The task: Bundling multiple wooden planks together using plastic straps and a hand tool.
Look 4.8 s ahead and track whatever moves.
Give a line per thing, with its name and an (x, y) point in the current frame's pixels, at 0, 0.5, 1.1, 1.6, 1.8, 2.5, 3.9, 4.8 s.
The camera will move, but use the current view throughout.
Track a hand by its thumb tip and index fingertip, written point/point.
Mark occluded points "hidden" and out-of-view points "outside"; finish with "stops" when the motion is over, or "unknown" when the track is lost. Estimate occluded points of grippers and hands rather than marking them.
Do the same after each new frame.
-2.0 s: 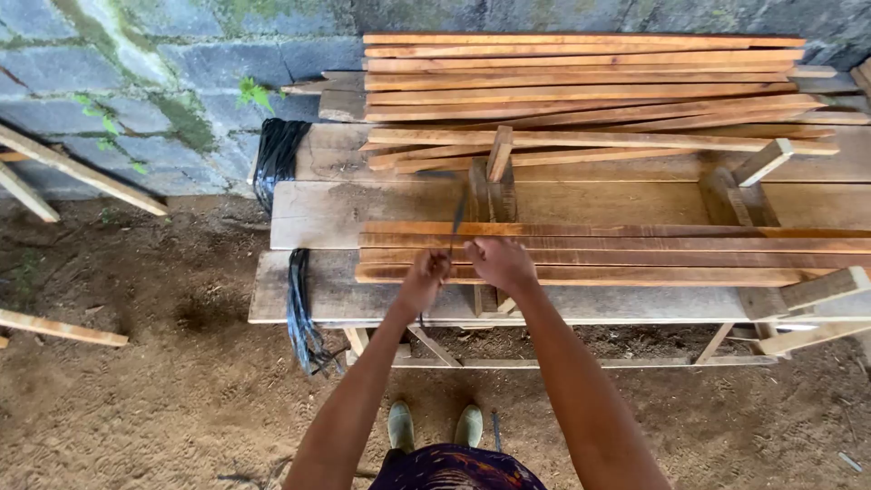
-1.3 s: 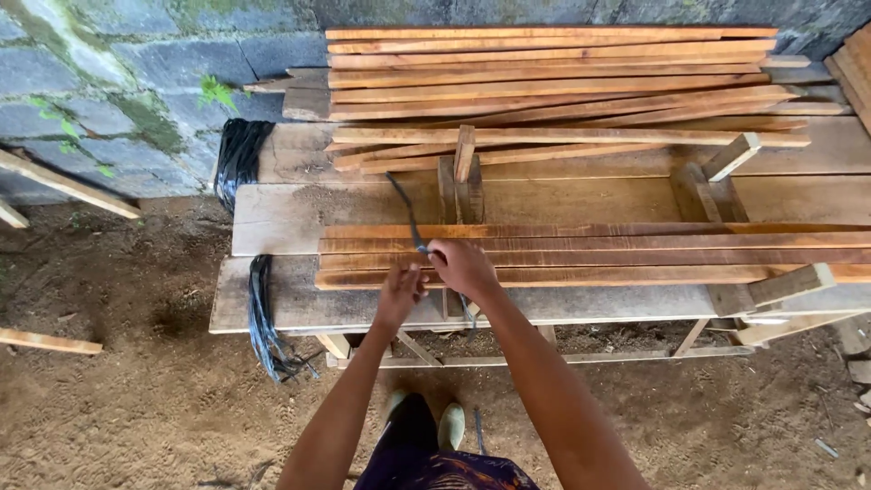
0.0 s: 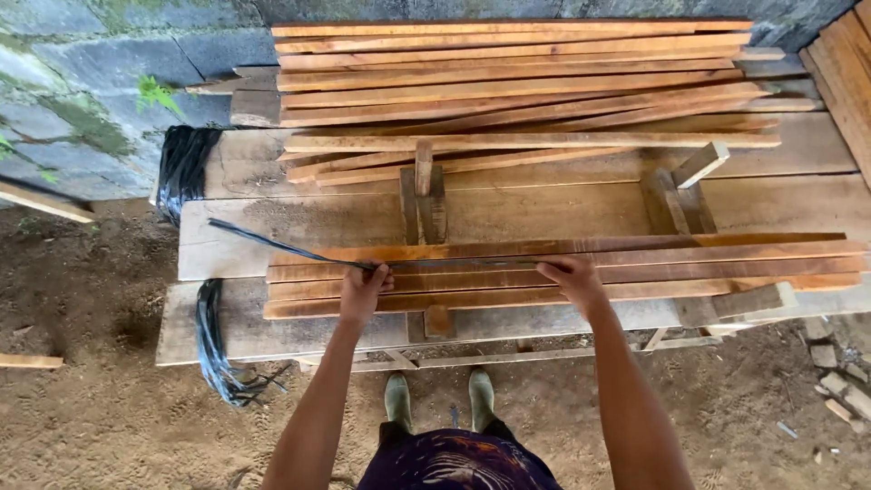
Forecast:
black plastic strap: (408, 264) (462, 273) (514, 256) (516, 246) (517, 249) (504, 244) (435, 241) (547, 288)
left hand: (388, 269)/(386, 266) (439, 271)/(433, 267) (448, 277)/(428, 245) (442, 275)/(428, 248) (438, 274)/(427, 248) (443, 257)/(440, 249) (481, 316)/(474, 321) (468, 325)/(474, 314)
right hand: (535, 270)/(542, 263) (463, 284)/(460, 262) (500, 251)/(499, 244) (508, 243)/(506, 241) (508, 244)/(506, 240) (499, 247)/(488, 238) (483, 246)/(488, 256) (501, 258)/(486, 249)

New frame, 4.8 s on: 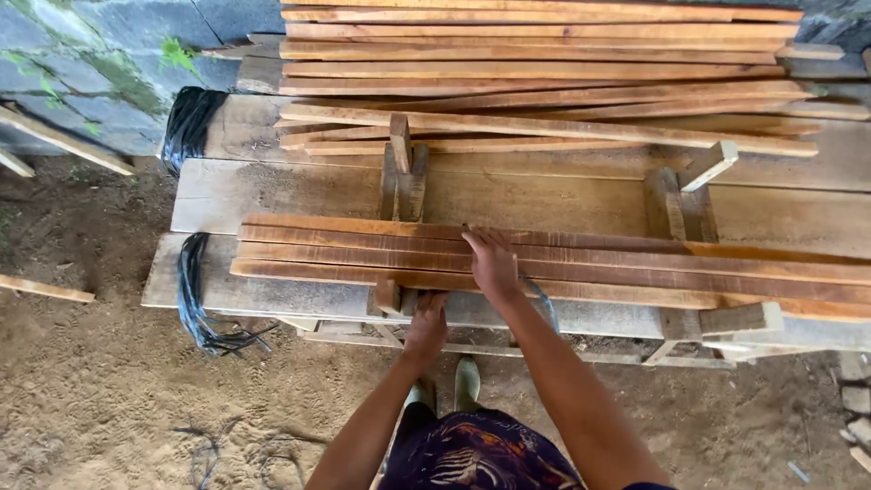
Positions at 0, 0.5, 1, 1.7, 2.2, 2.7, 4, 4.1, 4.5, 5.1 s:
black plastic strap: (524, 282) (478, 263) (462, 297) (445, 264) (444, 238) (444, 225) (441, 229) (442, 227) (445, 222) (451, 241)
left hand: (441, 309)/(449, 299) (439, 318)/(451, 316) (431, 329)/(447, 318) (426, 318)/(437, 307) (440, 214)/(447, 195) (443, 201)/(452, 173) (446, 213)/(439, 209) (446, 213)/(441, 208) (447, 210)/(445, 209) (445, 235)/(453, 233)
right hand: (478, 245)/(463, 233) (477, 275)/(470, 269) (465, 311)/(446, 306) (439, 259)/(436, 249) (454, 221)/(450, 221) (449, 221)/(442, 219) (483, 190)/(463, 191) (488, 191)/(467, 186) (457, 211)/(454, 205) (469, 208)/(462, 213)

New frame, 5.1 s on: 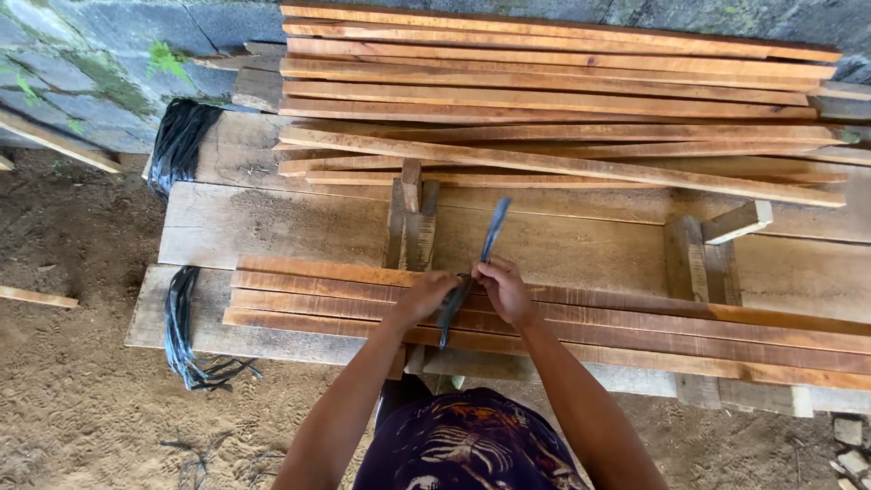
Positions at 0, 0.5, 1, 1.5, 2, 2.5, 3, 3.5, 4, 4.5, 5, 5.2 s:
black plastic strap: (457, 293) (440, 296) (448, 283) (445, 287) (445, 294) (444, 285) (440, 294) (434, 289) (438, 290) (432, 285) (438, 295) (439, 294)
left hand: (452, 285)/(459, 280) (445, 274)/(454, 293) (446, 255)/(450, 260) (422, 275)/(415, 289) (419, 284)/(419, 291) (423, 273)/(424, 276) (419, 262)/(431, 271) (419, 270)/(430, 280) (414, 261)/(419, 277) (408, 277)/(415, 267) (422, 265)/(424, 291) (426, 264)/(420, 290)
right hand: (477, 262)/(470, 266) (457, 277)/(456, 283) (459, 271)/(451, 264) (471, 269)/(481, 272) (455, 260)/(462, 257) (462, 250)/(465, 252) (460, 229)/(453, 240) (454, 220)/(456, 236) (435, 230)/(444, 244) (440, 227)/(444, 237) (461, 237)/(464, 247) (459, 228)/(466, 235)

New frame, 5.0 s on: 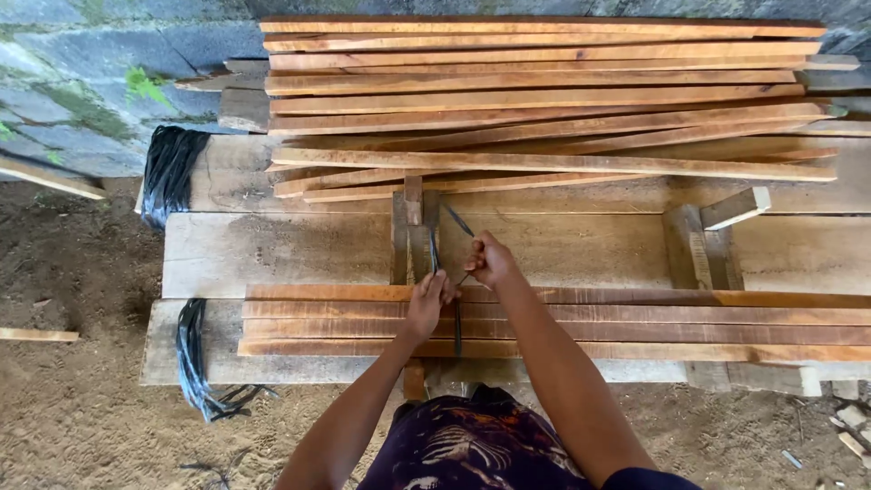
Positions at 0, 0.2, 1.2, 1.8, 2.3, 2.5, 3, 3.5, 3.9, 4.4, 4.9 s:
left hand: (441, 269)/(445, 295) (444, 267)/(440, 293) (439, 268)/(437, 291) (452, 282)/(449, 309) (448, 271)/(445, 292) (446, 280)/(451, 301) (445, 277)/(447, 303) (443, 271)/(438, 294) (453, 277)/(450, 305) (448, 281)/(447, 305) (445, 259)/(450, 277)
right hand: (473, 236)/(477, 246) (468, 227)/(475, 233) (463, 226)/(465, 236) (456, 241)/(459, 256) (463, 225)/(464, 245) (459, 229)/(458, 250) (453, 252)/(459, 263) (459, 224)/(456, 244) (450, 233)/(455, 249) (453, 235)/(456, 252) (486, 248)/(488, 270)

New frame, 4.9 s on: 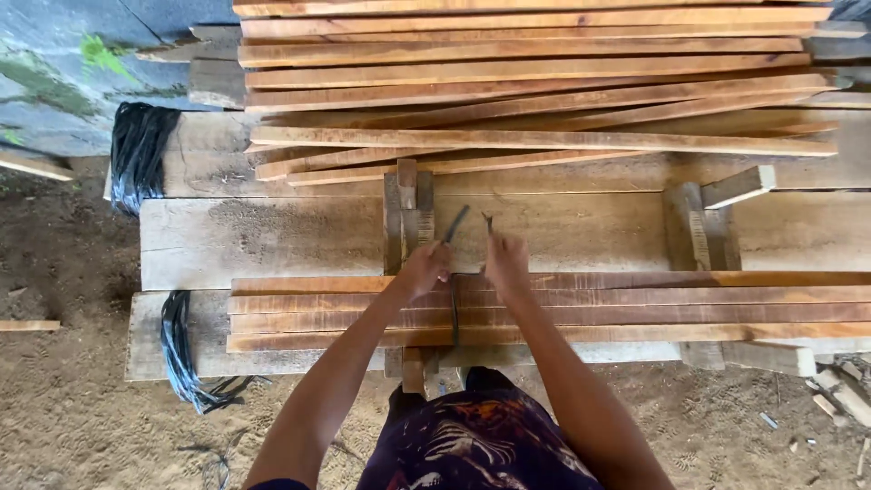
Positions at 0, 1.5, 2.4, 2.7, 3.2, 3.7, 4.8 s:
left hand: (445, 247)/(450, 266) (442, 272)/(442, 285) (468, 277)/(451, 271) (464, 280)/(454, 276) (468, 275)/(455, 269) (466, 275)/(457, 273) (460, 276)/(456, 270)
right hand: (489, 237)/(491, 260) (461, 304)/(458, 275) (488, 291)/(476, 261) (461, 266)/(454, 231) (470, 265)/(474, 248) (468, 286)/(467, 268) (464, 290)/(456, 275)

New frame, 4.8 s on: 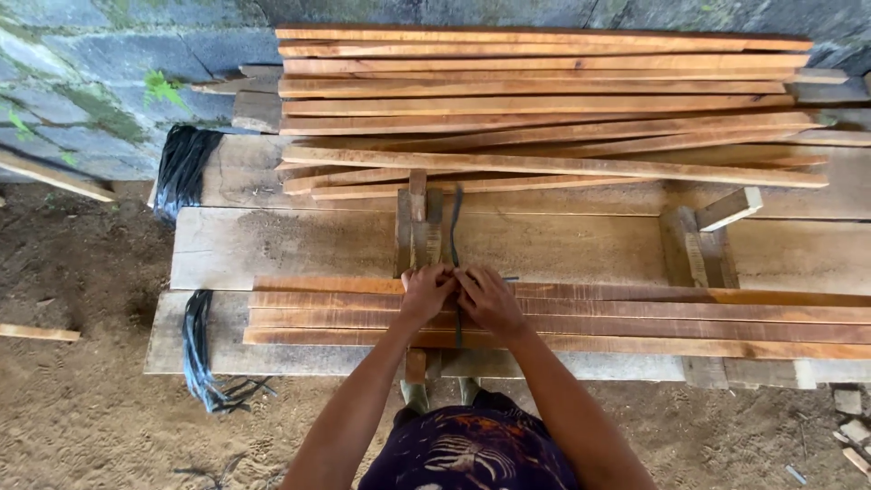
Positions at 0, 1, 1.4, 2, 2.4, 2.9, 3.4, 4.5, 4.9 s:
left hand: (459, 279)/(455, 275) (458, 283)/(461, 275) (456, 280)/(453, 273) (455, 281)/(453, 272) (458, 281)/(454, 274) (458, 283)/(455, 277) (451, 280)/(448, 286) (444, 285)/(444, 297) (442, 279)/(434, 302)
right hand: (460, 285)/(453, 270) (463, 287)/(462, 277) (461, 278)/(462, 276) (454, 274)/(463, 283) (459, 275)/(459, 281) (461, 272)/(458, 280) (464, 273)/(459, 271) (466, 253)/(478, 268) (468, 258)/(474, 267)

